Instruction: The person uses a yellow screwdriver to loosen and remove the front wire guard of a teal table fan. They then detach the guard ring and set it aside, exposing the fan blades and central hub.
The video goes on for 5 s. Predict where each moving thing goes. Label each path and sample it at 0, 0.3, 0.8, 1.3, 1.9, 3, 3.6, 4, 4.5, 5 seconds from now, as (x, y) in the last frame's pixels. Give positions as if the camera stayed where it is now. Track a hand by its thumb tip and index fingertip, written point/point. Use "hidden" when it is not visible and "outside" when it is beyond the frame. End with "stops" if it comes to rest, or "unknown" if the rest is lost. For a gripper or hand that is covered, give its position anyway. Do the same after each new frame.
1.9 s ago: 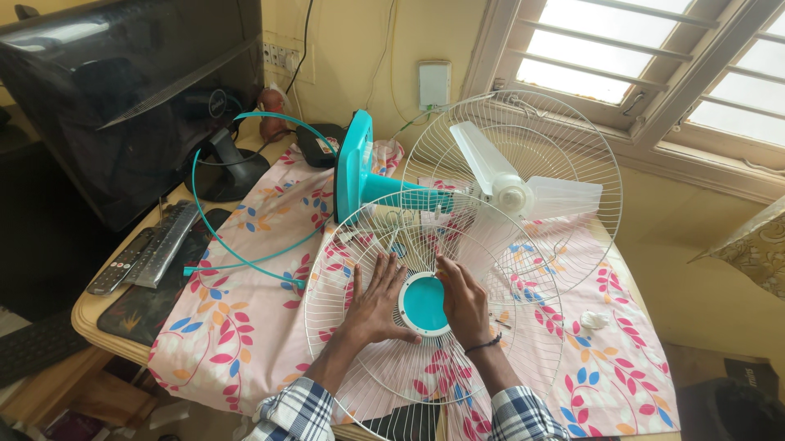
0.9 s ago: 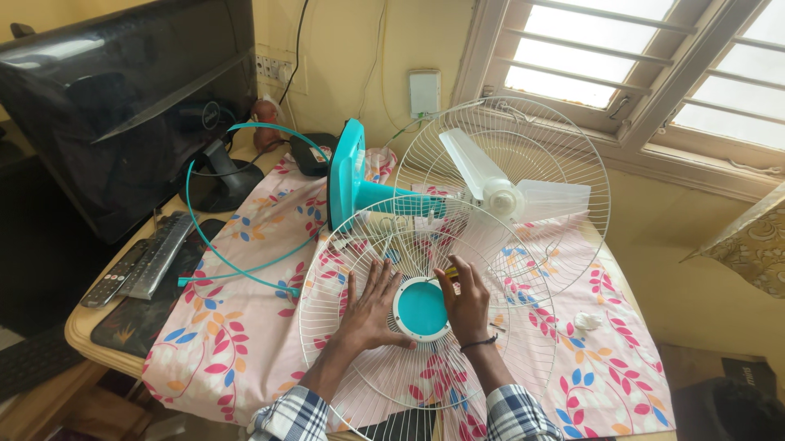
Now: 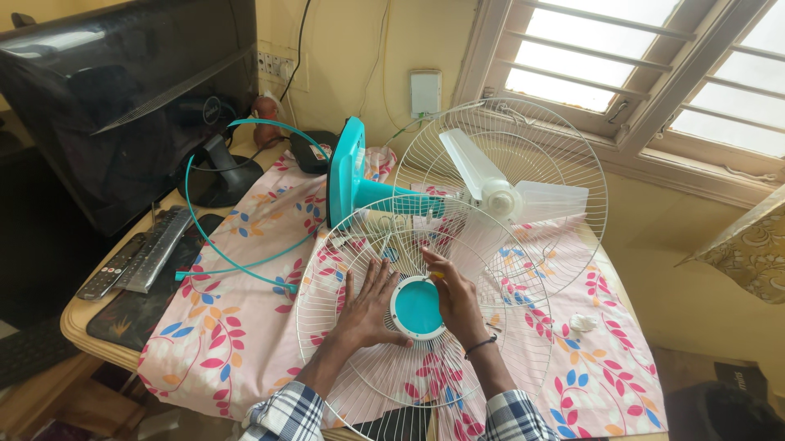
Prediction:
right hand: (434, 276)/(426, 265) (433, 276)/(438, 260) (440, 272)/(454, 263) (443, 274)/(444, 253) (435, 276)/(450, 260) (441, 276)/(453, 261) (438, 277)/(450, 261) (438, 277)/(445, 260) (443, 275)/(455, 260) (443, 276)/(445, 256)

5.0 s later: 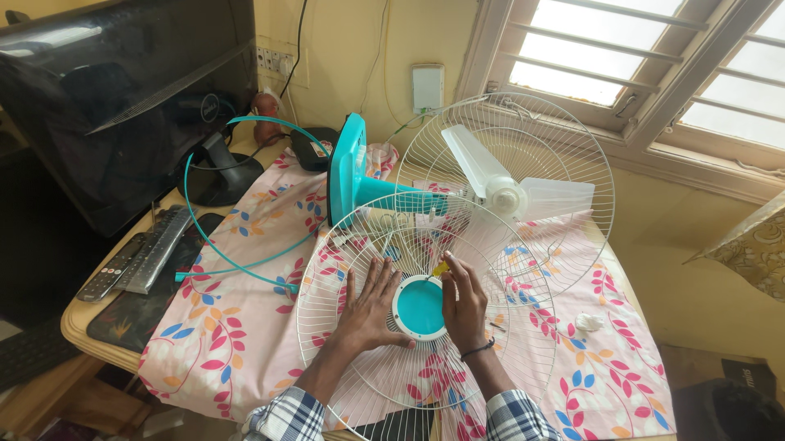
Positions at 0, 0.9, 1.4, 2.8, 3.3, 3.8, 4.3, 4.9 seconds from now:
yellow screwdriver: (442, 268) (442, 272) (442, 269) (439, 269) (445, 267) (448, 266) (460, 269) (466, 267)
right hand: (444, 275)/(445, 255) (436, 278)/(450, 258) (442, 274)/(450, 256) (439, 277)/(444, 259) (446, 272)/(451, 254) (446, 272)/(457, 255) (460, 272)/(473, 256) (460, 268)/(469, 252)

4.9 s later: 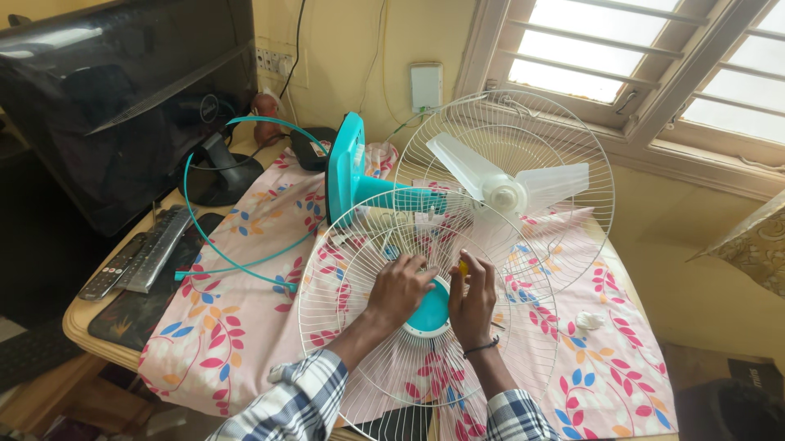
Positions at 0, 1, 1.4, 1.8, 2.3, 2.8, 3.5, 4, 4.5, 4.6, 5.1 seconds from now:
yellow screwdriver: (462, 267) (463, 264) (459, 269) (457, 279) (429, 290) (419, 296) (421, 295) (416, 297) stops
left hand: (430, 286)/(434, 272) (429, 276)/(426, 270) (421, 266)/(418, 265) (407, 267)/(412, 267) (407, 281)/(410, 278) stops
right hand: (456, 269)/(465, 253) (459, 267)/(463, 248) (454, 273)/(461, 253) (450, 269)/(454, 262) (427, 287)/(434, 272) (418, 293)/(426, 279) (414, 295)/(425, 283) (403, 303)/(414, 291) (413, 297)/(412, 276) stops

